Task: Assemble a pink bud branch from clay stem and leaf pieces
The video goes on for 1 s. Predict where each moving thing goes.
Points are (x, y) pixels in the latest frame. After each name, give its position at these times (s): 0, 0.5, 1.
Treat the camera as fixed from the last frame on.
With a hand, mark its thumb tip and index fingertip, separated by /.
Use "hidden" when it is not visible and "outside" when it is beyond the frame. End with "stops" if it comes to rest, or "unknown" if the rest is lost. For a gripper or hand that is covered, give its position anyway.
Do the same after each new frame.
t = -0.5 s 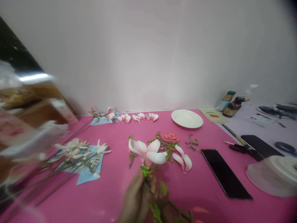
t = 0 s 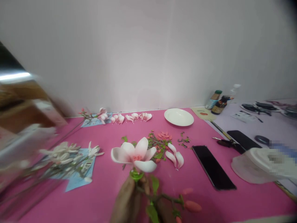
pink magnolia flower branch: (136, 162) (131, 165) (141, 172)
left hand: (134, 176)/(143, 182) (134, 181)/(139, 181) (140, 187)/(147, 192)

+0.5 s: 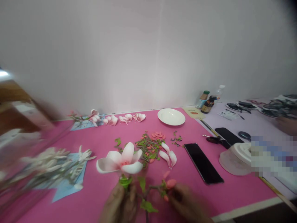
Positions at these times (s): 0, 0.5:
pink magnolia flower branch: (123, 167) (134, 173)
left hand: (127, 183)/(132, 182) (132, 188)/(140, 193)

